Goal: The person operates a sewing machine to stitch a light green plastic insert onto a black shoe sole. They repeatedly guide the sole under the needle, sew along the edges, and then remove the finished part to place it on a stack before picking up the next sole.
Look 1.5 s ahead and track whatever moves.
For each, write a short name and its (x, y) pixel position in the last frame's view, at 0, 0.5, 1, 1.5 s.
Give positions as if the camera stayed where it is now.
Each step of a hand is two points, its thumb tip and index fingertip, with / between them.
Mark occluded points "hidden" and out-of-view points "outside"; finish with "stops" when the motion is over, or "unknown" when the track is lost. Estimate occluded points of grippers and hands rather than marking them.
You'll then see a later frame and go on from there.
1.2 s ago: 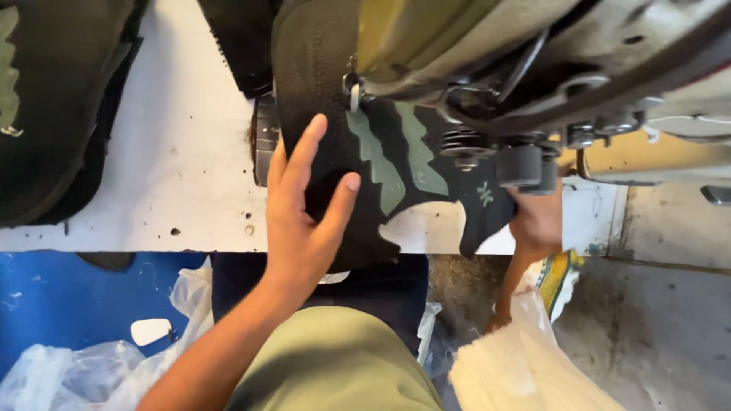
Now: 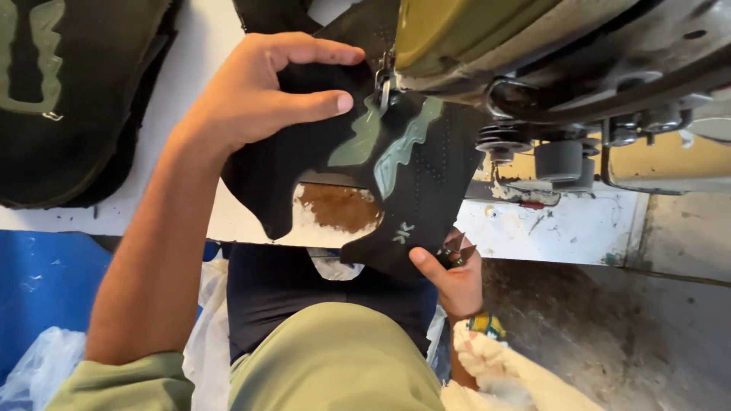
black shoe piece with light green insert: (383, 131) (389, 116) (378, 112) (374, 87)
small thread snips: (455, 250) (534, 203) (486, 246) (507, 201)
left hand: (347, 105)/(357, 58) (357, 134)/(336, 71) (354, 96)/(369, 22) (355, 62)/outside
right hand: (418, 252)/(434, 244) (504, 187)/(514, 178) (444, 240)/(456, 227) (481, 192)/(494, 192)

